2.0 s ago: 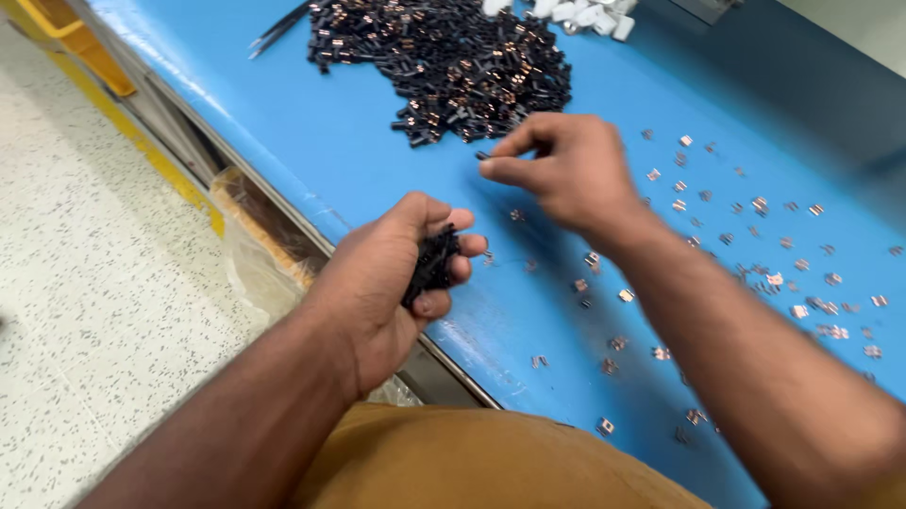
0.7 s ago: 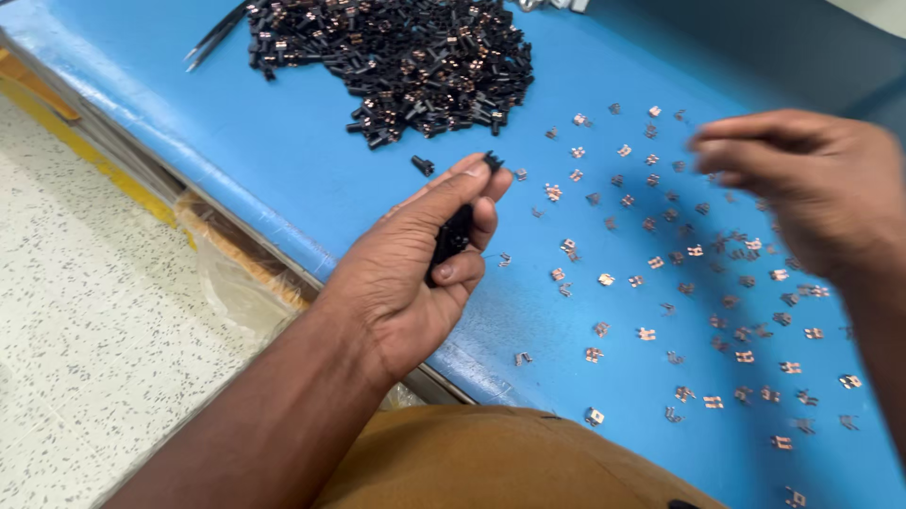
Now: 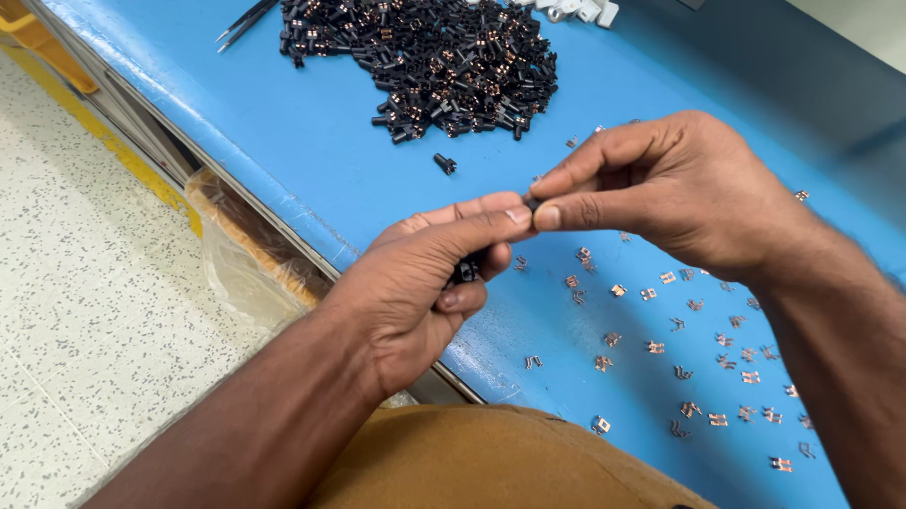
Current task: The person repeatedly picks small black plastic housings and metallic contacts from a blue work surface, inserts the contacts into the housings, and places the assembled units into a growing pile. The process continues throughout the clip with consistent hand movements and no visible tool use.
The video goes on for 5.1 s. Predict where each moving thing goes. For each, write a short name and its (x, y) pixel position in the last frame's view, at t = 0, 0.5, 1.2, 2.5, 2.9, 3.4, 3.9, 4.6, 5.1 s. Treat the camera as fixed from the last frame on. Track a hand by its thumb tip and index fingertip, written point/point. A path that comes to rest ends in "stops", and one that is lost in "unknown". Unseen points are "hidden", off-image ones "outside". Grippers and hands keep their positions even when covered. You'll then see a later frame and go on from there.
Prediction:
handful of black plastic housings: (467, 267) (404, 237) (421, 244) (445, 263) (439, 264) (431, 270) (432, 270) (418, 251) (425, 252)
black plastic housing: (532, 204) (481, 132) (454, 159) stops
black plastic housing: hidden hidden hidden (502, 216) (504, 216) (507, 231) (505, 228) (465, 145) (465, 149)
small copper contact: (577, 196) (577, 196) (577, 196) (501, 208) (504, 208) (508, 225) hidden hidden hidden
left hand: (518, 217)/(523, 209) (417, 182)/(426, 186) (444, 183)/(444, 179) (488, 216)/(496, 218) (484, 214)/(496, 212) (491, 235)/(492, 229) (485, 233)/(486, 230) (423, 208)/(448, 204) (437, 185)/(467, 197)
right hand: (556, 212)/(543, 193) (492, 142)/(498, 132) (516, 214)/(515, 186) (520, 226)/(512, 215) (533, 214)/(522, 169) (532, 230)/(511, 177) (523, 233)/(507, 188) (478, 151)/(482, 140) (554, 186)/(556, 160)

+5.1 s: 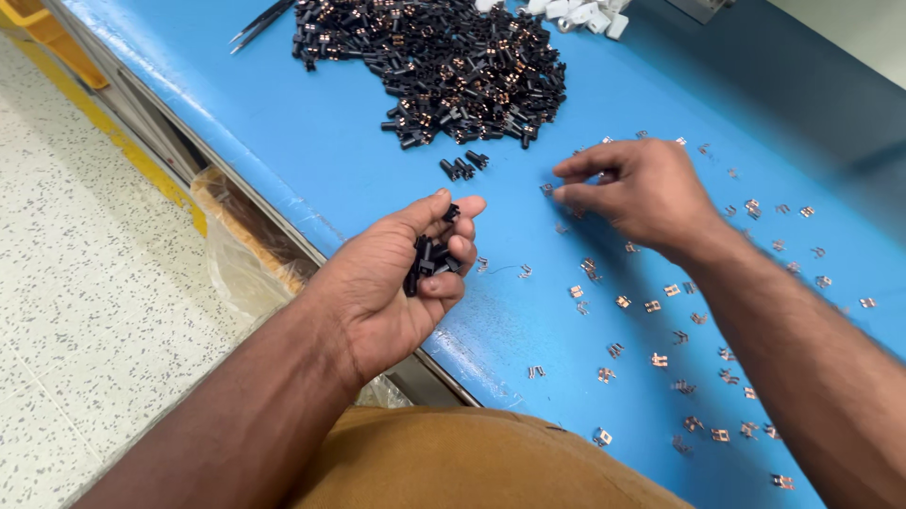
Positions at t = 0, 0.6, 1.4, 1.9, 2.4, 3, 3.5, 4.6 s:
handful of black plastic housings: (430, 260) (455, 272) (506, 300) (500, 303) (481, 290) (434, 234) (471, 227) (479, 258)
black plastic housing: (452, 212) (501, 213) (580, 249) (576, 259) (549, 240) (487, 160) stops
small copper contact: (546, 188) (567, 189) (593, 255) hidden hidden hidden hidden hidden
left hand: (445, 194)/(475, 207) (485, 197)/(497, 220) (558, 255)/(574, 247) (554, 265)/(567, 259) (533, 251)/(535, 248) (438, 205)/(472, 176) (486, 178)/(505, 177) (507, 190)/(515, 198)
right hand: (564, 198)/(566, 172) (584, 194)/(567, 202) (618, 264)/(612, 247) (588, 268)/(582, 256) (578, 258)/(580, 252) (568, 179)/(571, 168) (562, 230)/(570, 219) (549, 220)/(563, 182)

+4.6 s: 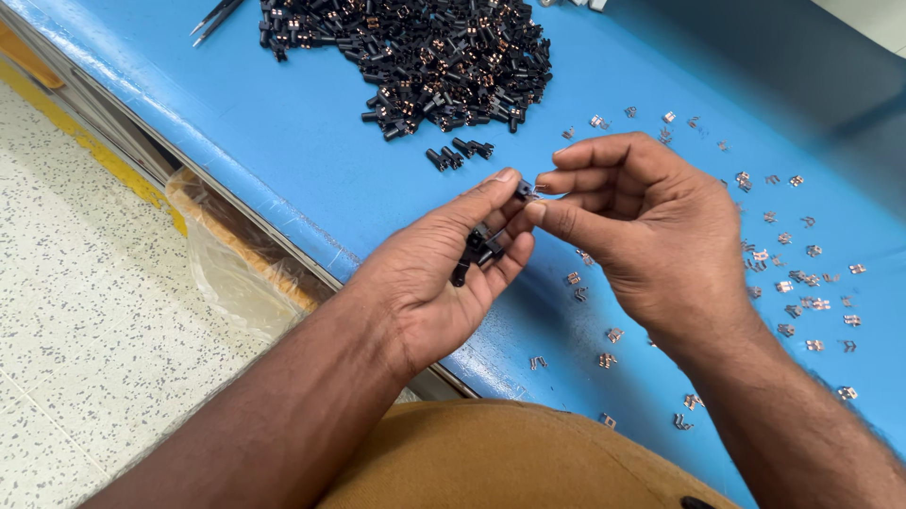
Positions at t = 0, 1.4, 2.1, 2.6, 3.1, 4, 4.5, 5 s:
handful of black plastic housings: (476, 252) (465, 239) (460, 232) (455, 242) (459, 241) (450, 251) (451, 258) (450, 249)
black plastic housing: (524, 189) (492, 143) stops
black plastic housing: hidden hidden hidden hidden hidden (482, 183) (498, 191) (533, 154)
small copper contact: (568, 190) (568, 190) (567, 172) (548, 175) hidden hidden hidden hidden
left hand: (501, 180)/(509, 188) (490, 204)/(491, 179) (464, 179)/(488, 174) (442, 198)/(480, 199) (470, 184)/(483, 184) (475, 196)/(475, 187) (492, 200)/(502, 184) (461, 214)/(475, 205)
right hand: (547, 210)/(558, 169) (594, 182)/(601, 167) (576, 185)/(582, 172) (590, 159)/(590, 156) (532, 210)/(535, 186) (532, 220)/(545, 205) (513, 199)/(504, 196) (535, 158)/(537, 157)

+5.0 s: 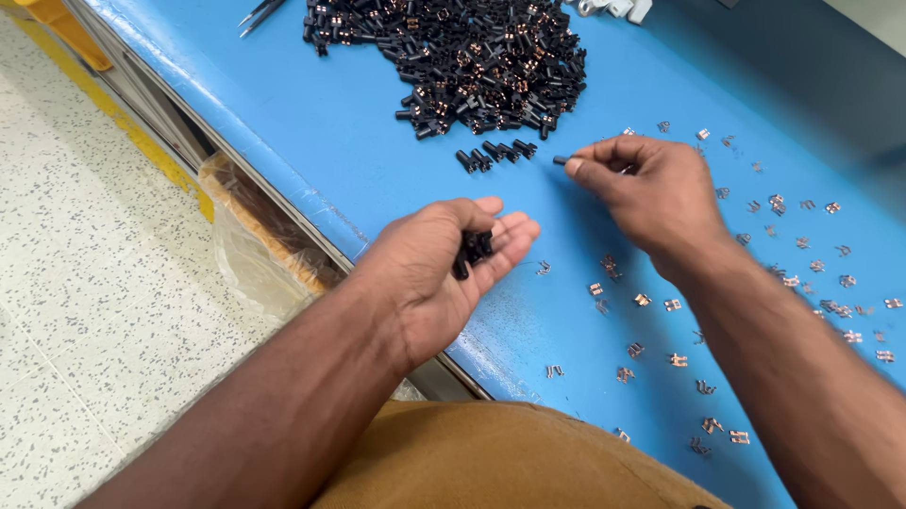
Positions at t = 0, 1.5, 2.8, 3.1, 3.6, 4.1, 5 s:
handful of black plastic housings: (473, 250) (478, 246) (464, 259) (449, 214) (474, 238) (471, 252) (474, 244)
black plastic housing: (562, 161) (545, 154) stops
black plastic housing: hidden (527, 190) (545, 175) (528, 162) stops
black plastic housing: hidden hidden hidden hidden (496, 207) (527, 191) (539, 180)
small copper contact: hidden hidden hidden hidden (598, 191) (564, 180) hidden
left hand: (487, 216)/(500, 209) (521, 203)/(511, 190) (495, 204)/(501, 222) (455, 181)/(465, 167) (486, 190)/(502, 199) (517, 199)/(518, 202) (492, 197)/(501, 214)
right hand: (565, 166)/(566, 164) (570, 192)/(573, 178) (561, 191)/(560, 179) (535, 174)/(544, 159) (608, 203)/(628, 188) (585, 198)/(579, 184) (549, 199)/(549, 195)

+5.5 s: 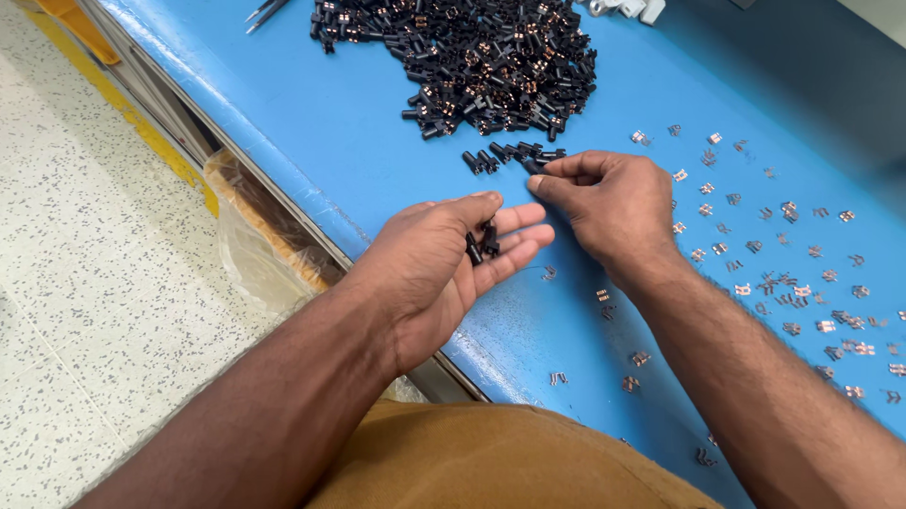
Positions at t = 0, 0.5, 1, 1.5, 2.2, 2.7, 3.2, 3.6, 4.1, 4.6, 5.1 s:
handful of black plastic housings: (483, 243) (474, 249) (478, 253) (493, 259) (477, 291) (440, 237) (436, 216) (473, 219) (484, 244) (484, 254) hidden
black plastic housing: hidden hidden (534, 194) (561, 201) (558, 250) (519, 175) stops
black plastic housing: hidden hidden hidden hidden hidden hidden hidden (494, 191) (546, 200) (550, 214) (554, 238)
small copper contact: hidden (627, 195) (600, 171) (564, 196) hidden hidden hidden hidden hidden hidden hidden
small copper contact: (633, 171) (633, 171) (633, 171) (633, 171) (633, 171) (615, 171) (594, 172) (575, 173) (557, 190) (557, 204) hidden
left hand: (489, 194)/(505, 210) (510, 188)/(517, 192) (518, 194)/(529, 186) (538, 207)/(546, 204) (541, 259)/(543, 254) (458, 207)/(454, 185) (445, 182)/(448, 196) (488, 192)/(492, 175) (521, 196)/(526, 191) (526, 204)/(525, 192) (533, 233)/(526, 220)
right hand: (537, 183)/(550, 174) (651, 194)/(658, 183) (624, 174)/(618, 176) (589, 190)/(575, 194) (569, 261)/(562, 259) (523, 189)/(541, 181) (629, 180)/(636, 169) (580, 191)/(584, 170) (579, 207)/(573, 180) (577, 225)/(569, 197) (574, 246)/(556, 202)

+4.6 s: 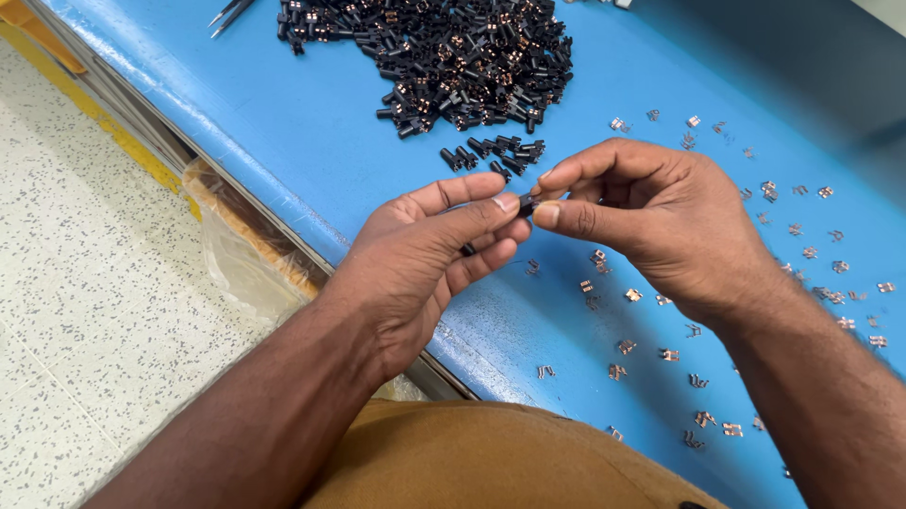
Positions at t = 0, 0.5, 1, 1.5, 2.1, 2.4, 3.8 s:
black plastic housing: (528, 206) (534, 230) (491, 200) (481, 185) stops
black plastic housing: hidden (469, 264) (413, 250) (397, 204) (440, 203) (463, 202) (460, 207)
small copper contact: (619, 124) (619, 124) (619, 124) (619, 124) (612, 116) (609, 112) (469, 206)
left hand: (504, 197)/(505, 184) (514, 226)/(508, 212) (446, 187)/(424, 197) (417, 172)/(407, 150) (462, 209)/(467, 195) (486, 214)/(467, 181) (467, 220)/(470, 204)
right hand: (557, 215)/(549, 187) (556, 237)/(536, 193) (502, 211)/(511, 200) (617, 126)/(637, 106) (621, 137)/(624, 124) (620, 118)/(625, 101) (554, 199)/(551, 181)

